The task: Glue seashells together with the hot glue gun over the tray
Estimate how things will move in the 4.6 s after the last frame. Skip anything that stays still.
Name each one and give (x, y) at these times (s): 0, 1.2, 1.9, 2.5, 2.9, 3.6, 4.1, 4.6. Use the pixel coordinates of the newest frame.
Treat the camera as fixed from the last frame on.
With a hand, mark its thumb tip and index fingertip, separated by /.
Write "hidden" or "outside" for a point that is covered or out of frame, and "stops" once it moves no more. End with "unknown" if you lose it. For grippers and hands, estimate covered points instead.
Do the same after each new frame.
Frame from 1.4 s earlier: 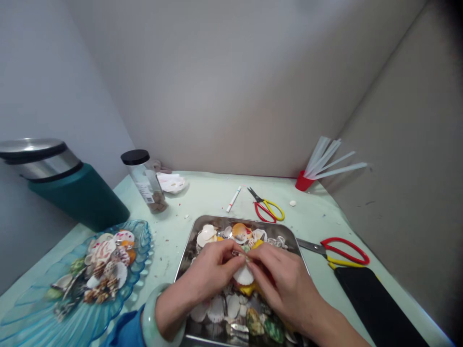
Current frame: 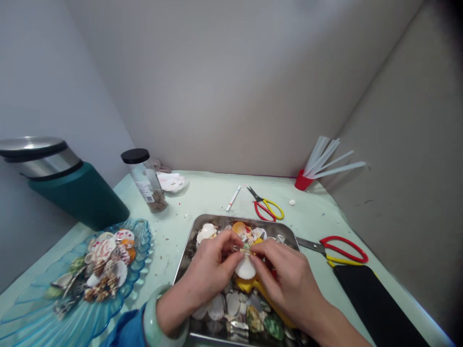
white scallop shell craft piece: (246, 265) (246, 256) (247, 262) (246, 276) (246, 279) (239, 296) (241, 307) (236, 304)
left hand: (242, 253)/(242, 250) (240, 256)/(250, 255) (243, 258)/(247, 259) outside unknown
right hand: (256, 257)/(251, 257) (259, 257)/(253, 259) (257, 258)/(255, 258) (254, 275)/(256, 270) (256, 281)/(260, 277) (252, 294)/(250, 290) (250, 305)/(248, 301) (243, 308)/(240, 294)

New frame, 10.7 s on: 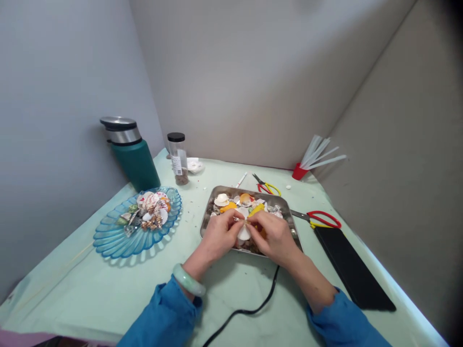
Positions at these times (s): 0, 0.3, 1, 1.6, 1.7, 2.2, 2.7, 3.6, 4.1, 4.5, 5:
white scallop shell craft piece: (245, 230) (244, 232) (245, 233) (244, 232) (244, 233) (247, 230) (258, 217) (259, 212) (256, 216) (268, 226) (251, 229)
left hand: (244, 224)/(246, 222) (245, 222)/(244, 221) (246, 224)/(244, 224) (244, 225)/(242, 227) (244, 225)/(242, 227) (247, 221)/(245, 230) (258, 209)/(254, 218) (260, 202)/(254, 213) (256, 204)/(253, 214) (267, 210)/(262, 224) (255, 214)/(249, 226)
right hand: (250, 226)/(249, 227) (249, 226)/(248, 226) (250, 226)/(250, 228) (250, 226)/(248, 228) (250, 226)/(249, 229) (253, 222)/(252, 229) (264, 206)/(264, 215) (263, 208)/(259, 210) (261, 208)/(257, 209) (272, 218)/(267, 218) (257, 220)/(250, 218)

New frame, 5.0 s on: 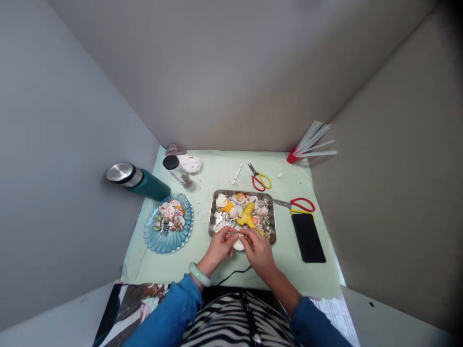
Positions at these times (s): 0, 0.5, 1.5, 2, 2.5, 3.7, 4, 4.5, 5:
white scallop shell craft piece: (239, 243) (236, 244) (233, 237) (234, 236) (234, 238) (233, 234) (233, 234) (233, 234) (230, 228)
left hand: (241, 235)/(239, 236) (238, 234)/(234, 238) (235, 229)/(232, 233) (236, 229)/(234, 231) (238, 230)/(233, 232) (233, 228)/(229, 228) (235, 226)/(231, 228) (235, 226)/(231, 229) (231, 222)/(230, 223)
right hand: (243, 238)/(239, 234) (241, 237)/(237, 238) (238, 233)/(236, 228) (238, 232)/(235, 228) (238, 233)/(235, 231) (238, 232)/(237, 232) (239, 231)/(236, 232) (238, 231)/(237, 232) (245, 227)/(244, 222)

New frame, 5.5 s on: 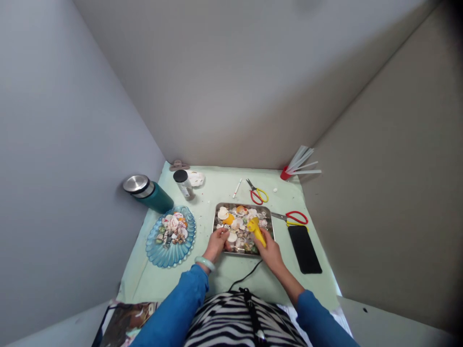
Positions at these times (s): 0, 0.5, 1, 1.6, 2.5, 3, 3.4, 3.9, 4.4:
yellow hot glue gun: (255, 229) (252, 238) (250, 239) (247, 240) (244, 241) (248, 241) (247, 242) (253, 238) (246, 234)
right hand: (255, 239)/(257, 229) (249, 248)/(247, 247) unknown

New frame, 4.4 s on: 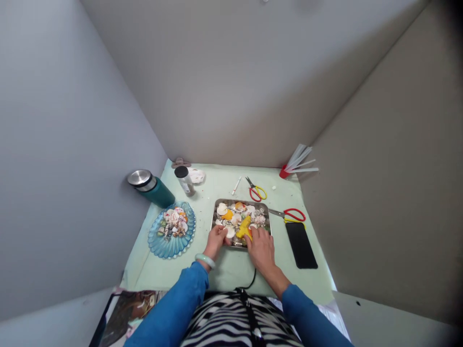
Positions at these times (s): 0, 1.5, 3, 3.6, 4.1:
yellow hot glue gun: (244, 228) (243, 228) (251, 238) stops
right hand: (247, 236)/(249, 229) (243, 235)/(245, 225) (245, 245)/(243, 245) stops

